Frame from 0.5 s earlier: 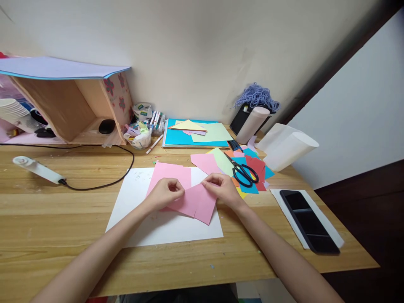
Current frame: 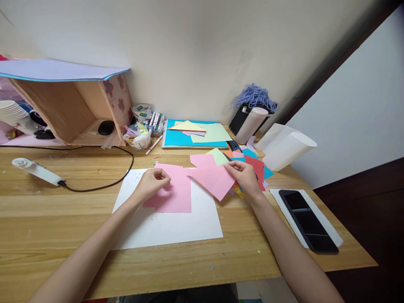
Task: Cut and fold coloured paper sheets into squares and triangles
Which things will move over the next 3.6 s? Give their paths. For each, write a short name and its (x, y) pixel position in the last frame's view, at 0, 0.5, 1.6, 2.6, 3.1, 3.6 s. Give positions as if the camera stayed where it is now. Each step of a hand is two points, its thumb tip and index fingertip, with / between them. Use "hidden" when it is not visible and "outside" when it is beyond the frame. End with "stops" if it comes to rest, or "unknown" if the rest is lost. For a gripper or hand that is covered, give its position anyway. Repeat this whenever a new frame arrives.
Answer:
pink paper sheet: (213, 179) (218, 171) stops
pink paper sheet: (175, 190) (176, 189) (188, 194) (191, 198) (189, 212) (184, 207)
left hand: (169, 179)/(169, 181) (174, 185)/(164, 167) (179, 177)/(187, 180) (185, 183)/(187, 189) (191, 195)/(181, 202) (187, 190)/(184, 194)
right hand: (225, 165)/(224, 166) (225, 167)/(224, 161) (196, 193)/(184, 186) (196, 190)/(194, 185) (195, 188)/(194, 189) (199, 182)/(198, 186)

